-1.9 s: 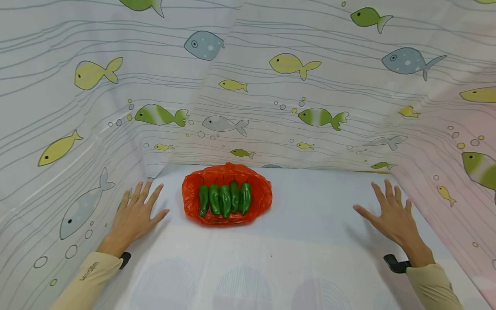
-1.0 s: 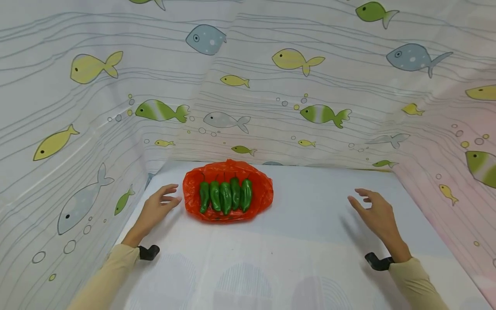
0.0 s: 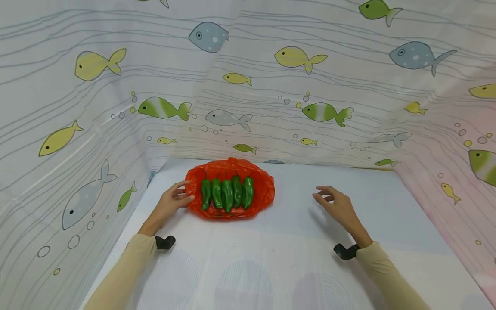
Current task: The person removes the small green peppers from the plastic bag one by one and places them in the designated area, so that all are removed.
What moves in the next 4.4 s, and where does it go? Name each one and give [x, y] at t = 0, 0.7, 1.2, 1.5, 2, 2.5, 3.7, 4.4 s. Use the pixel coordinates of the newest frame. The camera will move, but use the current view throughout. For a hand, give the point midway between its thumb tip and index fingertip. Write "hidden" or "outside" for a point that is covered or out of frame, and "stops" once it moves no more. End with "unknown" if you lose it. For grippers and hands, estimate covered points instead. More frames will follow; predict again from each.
right hand: [312, 192] [285, 190] [271, 186] [261, 185] [250, 185] [242, 185] stops

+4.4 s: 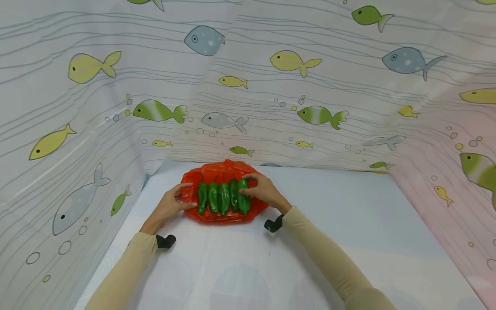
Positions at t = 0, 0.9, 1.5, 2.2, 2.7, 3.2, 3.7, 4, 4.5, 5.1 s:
small green pepper: [244, 197] [249, 200] [261, 196] [272, 194] [279, 193] [287, 193] [293, 195] [296, 196] stops
right hand: [236, 186] [240, 189] [254, 183] [265, 182] [273, 181] [282, 181] [288, 183] [291, 184] [294, 185] [296, 186]

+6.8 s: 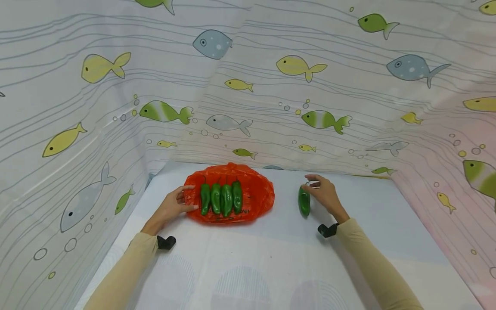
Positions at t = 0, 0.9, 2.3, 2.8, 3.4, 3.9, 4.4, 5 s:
right hand: [300, 182] [274, 184] [234, 188] [229, 186] [229, 187] [228, 184] [229, 186] [235, 185]

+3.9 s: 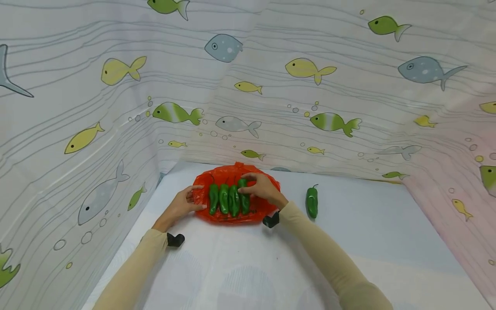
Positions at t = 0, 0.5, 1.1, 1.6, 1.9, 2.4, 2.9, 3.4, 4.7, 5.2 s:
small green pepper: [244, 196] [246, 199] [252, 198] [259, 193] [266, 194] [281, 193] [297, 193] [310, 195] [328, 202] [329, 203]
right hand: [235, 185] [237, 186] [243, 185] [251, 182] [258, 182] [274, 180] [291, 181] [305, 181] [324, 190] [325, 191]

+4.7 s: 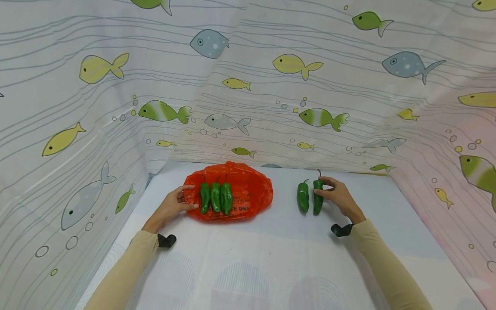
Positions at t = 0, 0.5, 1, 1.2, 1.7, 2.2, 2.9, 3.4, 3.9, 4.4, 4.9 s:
right hand: [314, 185] [315, 186] [313, 187] [314, 186] [311, 179] [294, 177] [267, 180] [250, 184] [236, 186] [224, 188] [220, 188]

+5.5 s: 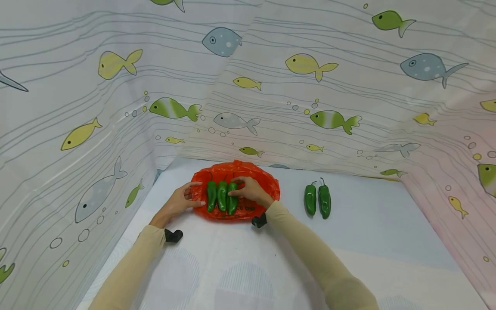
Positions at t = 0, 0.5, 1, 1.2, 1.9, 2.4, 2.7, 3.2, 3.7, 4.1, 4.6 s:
small green pepper: [233, 198] [233, 200] [234, 197] [235, 197] [247, 194] [258, 193] [264, 191] [277, 192] [289, 193] [298, 194] [313, 195]
right hand: [225, 188] [226, 190] [228, 185] [229, 185] [240, 181] [252, 179] [259, 178] [272, 178] [285, 179] [295, 181] [310, 181]

